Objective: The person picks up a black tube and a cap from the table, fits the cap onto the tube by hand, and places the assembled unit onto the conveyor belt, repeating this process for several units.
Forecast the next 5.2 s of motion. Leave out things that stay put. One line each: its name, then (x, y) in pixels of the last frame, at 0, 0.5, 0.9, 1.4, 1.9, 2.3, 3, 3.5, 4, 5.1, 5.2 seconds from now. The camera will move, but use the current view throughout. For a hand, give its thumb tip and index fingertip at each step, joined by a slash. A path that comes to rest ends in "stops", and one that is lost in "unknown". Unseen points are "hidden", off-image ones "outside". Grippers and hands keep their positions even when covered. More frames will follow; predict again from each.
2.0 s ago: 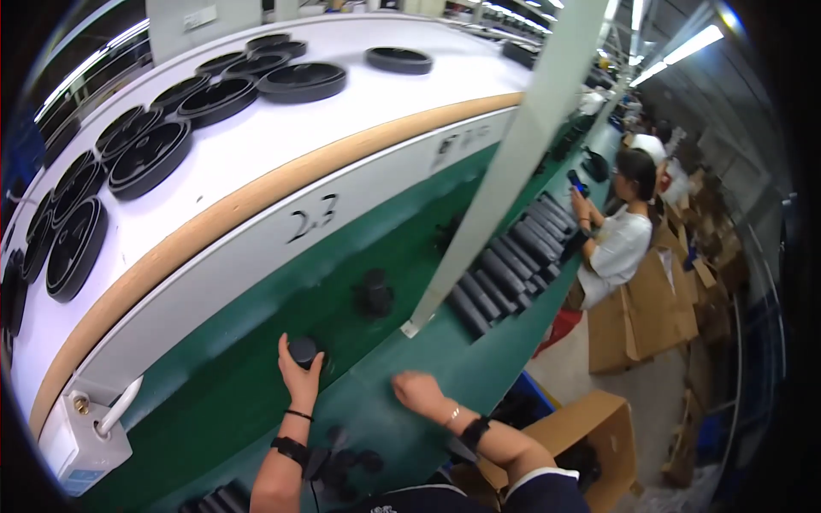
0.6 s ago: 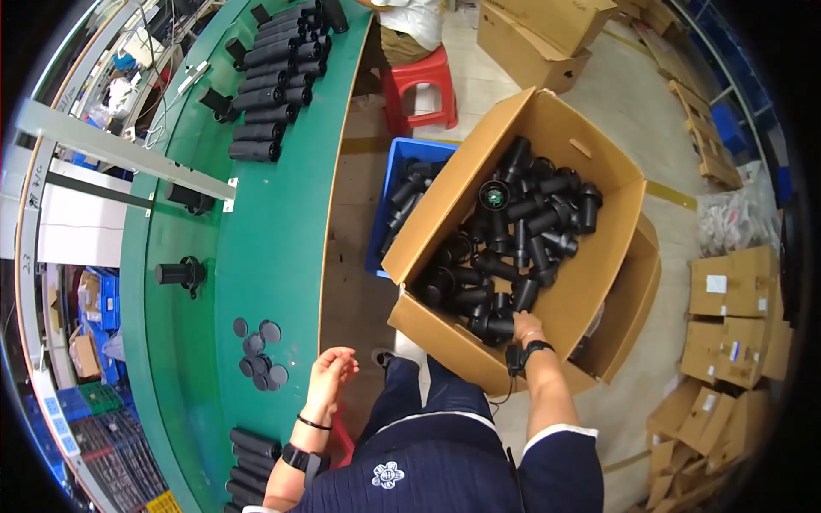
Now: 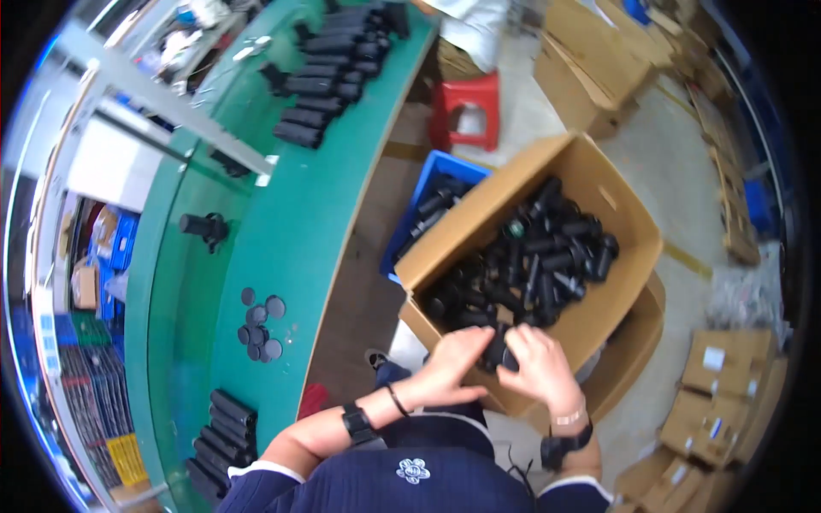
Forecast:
black tube assembly with ring base: (502, 349) (351, 357) (258, 380) (185, 381) (184, 354) (183, 354) (179, 332) stops
black tube assembly with ring base: hidden hidden hidden (371, 246) (193, 290) (191, 282) (196, 258) stops
black tube assembly with ring base: hidden hidden hidden hidden hidden hidden hidden (538, 326) (494, 322) (278, 371) (277, 369)
left hand: (484, 387)/(492, 332) (368, 366)/(343, 332) (265, 378)/(239, 362) (182, 374)/(171, 378) (187, 350)/(172, 358) (192, 354)/(172, 362) (244, 323)/(248, 320) (370, 325)/(374, 323) (489, 324)/(483, 296) (252, 372)/(246, 362) (250, 371)/(245, 362)
right hand: (505, 368)/(513, 342) (454, 326)/(440, 310) (465, 312)/(455, 297) (360, 261)/(369, 209) (193, 293)/(178, 273) (196, 289)/(177, 270) (543, 346)/(543, 347) (519, 331)/(539, 331) (496, 331)/(501, 297) (459, 301)/(466, 271) (467, 296)/(474, 274)

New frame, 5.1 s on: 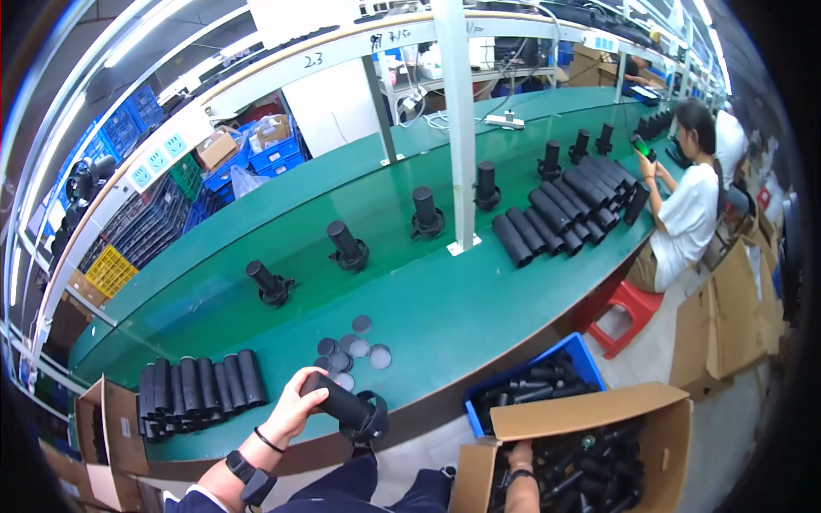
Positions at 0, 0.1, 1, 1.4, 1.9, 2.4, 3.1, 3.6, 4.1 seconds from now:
black tube assembly with ring base: (344, 405) (343, 401) (186, 335) (183, 316) (197, 316) (196, 308) (210, 311) stops
black tube assembly with ring base: hidden hidden (542, 364) (247, 305) (240, 305) (251, 291) stops
left hand: (327, 392)/(325, 375) (324, 389)/(322, 372) (187, 332)/(168, 323) (184, 316)/(169, 304) (197, 318)/(183, 305) (196, 310)/(177, 298) (311, 360)/(320, 360) (480, 422)/(485, 422) (469, 438)/(468, 439)
right hand: (505, 451)/(531, 433) (513, 452)/(534, 439) (538, 409)/(564, 367) (235, 310)/(229, 282) (225, 303)/(221, 285) (245, 316)/(243, 307) (470, 484)/(474, 480) outside (574, 484)/(579, 476)

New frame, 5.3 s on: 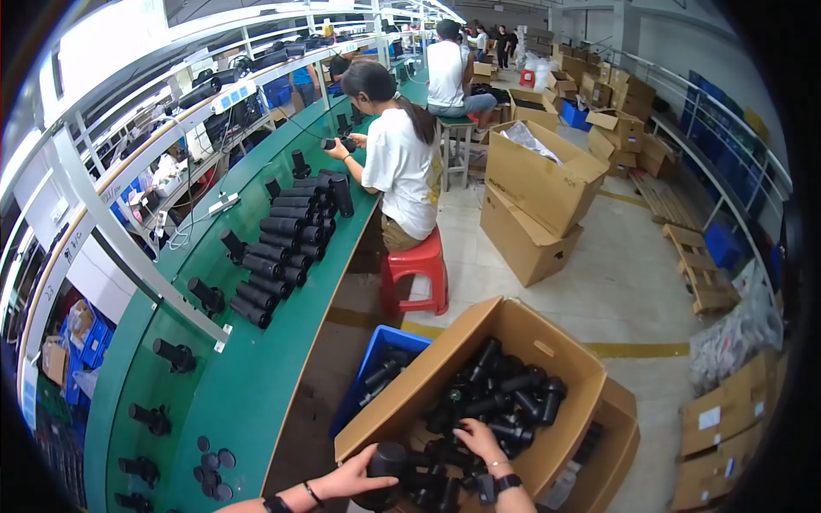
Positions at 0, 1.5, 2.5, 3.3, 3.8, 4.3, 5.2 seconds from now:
black tube assembly with ring base: (382, 472) (183, 509) hidden hidden outside stops
black tube assembly with ring base: hidden (310, 489) (125, 497) outside (144, 512) stops
left hand: (394, 481)/(391, 449) (164, 509)/(167, 490) unknown
right hand: (457, 439)/(461, 423) (281, 500)/(278, 462) (99, 496)/(84, 478) outside outside outside outside/(151, 499)

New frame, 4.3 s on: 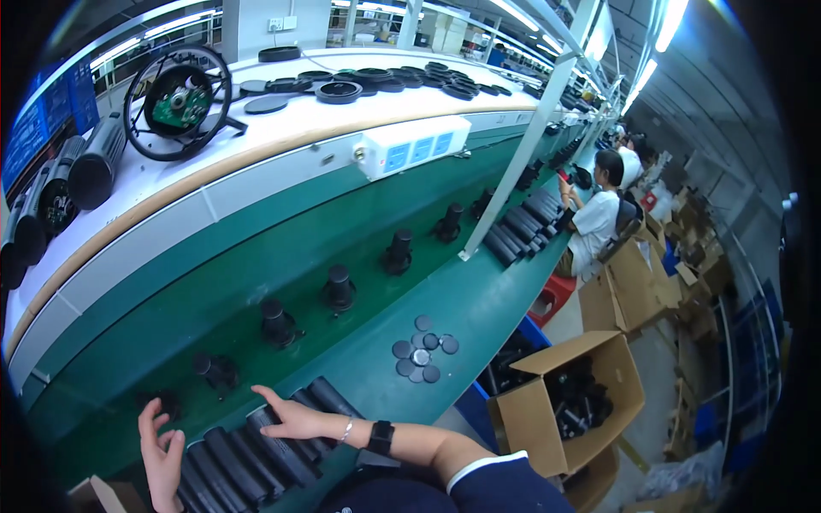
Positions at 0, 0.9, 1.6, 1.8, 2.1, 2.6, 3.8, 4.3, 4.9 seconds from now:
black tube: hidden (405, 389) (393, 389) (392, 386) (397, 385) (391, 389) (389, 386) (392, 379) (389, 385)
left hand: (179, 437)/(158, 403) (416, 398)/(394, 376) (405, 399)/(382, 377) (399, 396)/(378, 379) (401, 395)/(389, 387) (399, 400)/(392, 395) (399, 389)/(395, 384) (404, 385)/(398, 379) (394, 398)/(388, 389)
right hand: (271, 431)/(260, 385) (419, 391)/(401, 358) (404, 393)/(389, 372) (405, 391)/(391, 372) (407, 389)/(394, 375) (404, 393)/(398, 386) (404, 383)/(396, 378) (404, 381)/(398, 377) (402, 390)/(381, 372)

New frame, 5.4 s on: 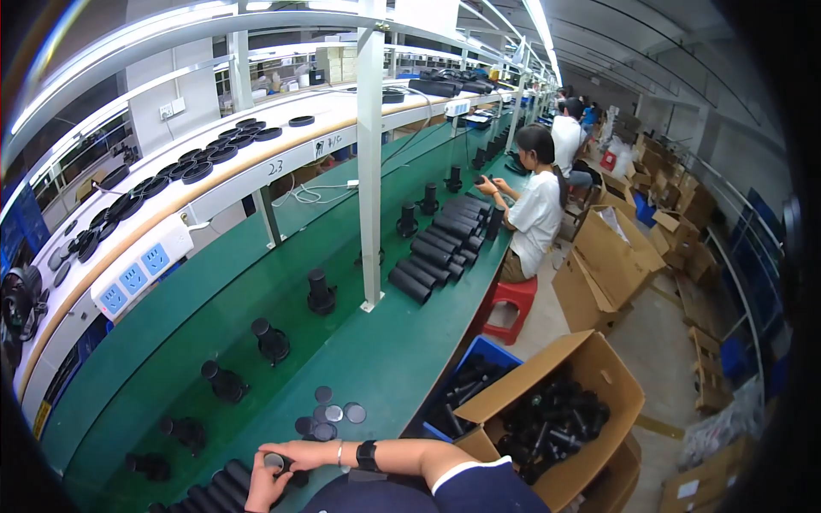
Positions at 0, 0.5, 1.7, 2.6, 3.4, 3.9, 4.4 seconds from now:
black tube: (281, 467) (280, 472) (276, 469) (298, 459) (291, 462) (298, 461) (298, 465)
round black cap: hidden hidden (326, 412) (294, 427) (307, 428) (297, 451) (308, 453)
left hand: (291, 478)/(282, 473) (284, 476)/(257, 452) (279, 461)/(264, 449) (300, 466)/(294, 438) (305, 457)/(285, 440) (322, 463)/(299, 439) (327, 462)/(305, 440)
right hand: (293, 469)/(260, 447) (333, 445)/(327, 440) (336, 421)/(323, 402) (301, 434)/(282, 415) (313, 415)/(295, 415) (310, 458)/(287, 440) (320, 460)/(297, 445)

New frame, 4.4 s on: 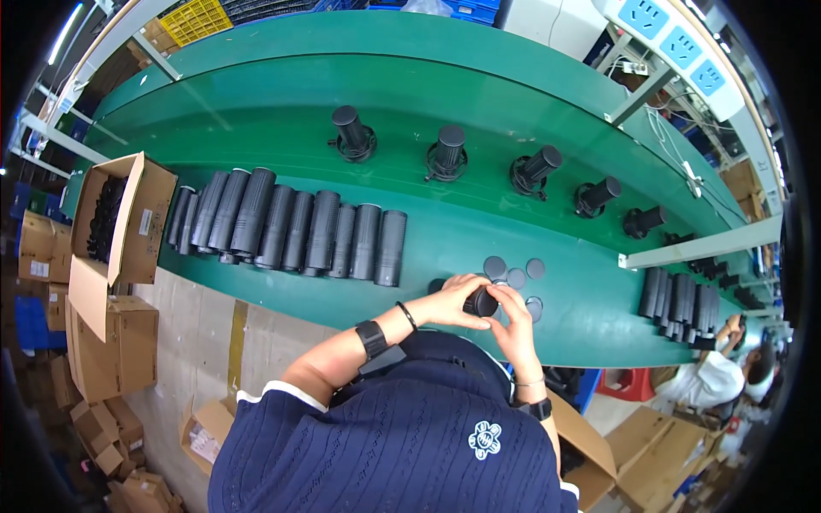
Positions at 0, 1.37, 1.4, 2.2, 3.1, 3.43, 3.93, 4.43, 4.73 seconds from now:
black tube: (462, 296) (456, 292) (457, 293) (465, 290) (412, 270) (336, 182) (351, 154) (346, 132) (322, 136)
round black cap: (485, 301) (475, 300) (476, 300) (469, 291) (419, 228) (321, 139) (339, 113) (351, 116) (326, 125)
left hand: (485, 326)/(492, 285) (479, 315)/(486, 278) (481, 318)/(488, 279) (474, 311)/(480, 267) (419, 262)/(419, 242) (344, 186)/(335, 160) (358, 154)/(346, 133) (349, 151)/(337, 120) (324, 158)/(311, 127)
right hand: (486, 320)/(492, 289) (481, 300)/(477, 284) (481, 301)/(478, 285) (481, 287)/(470, 276) (448, 278)/(437, 267) (426, 297)/(419, 287) (437, 287)/(431, 275) (469, 309)/(468, 300) (449, 299)/(447, 291)

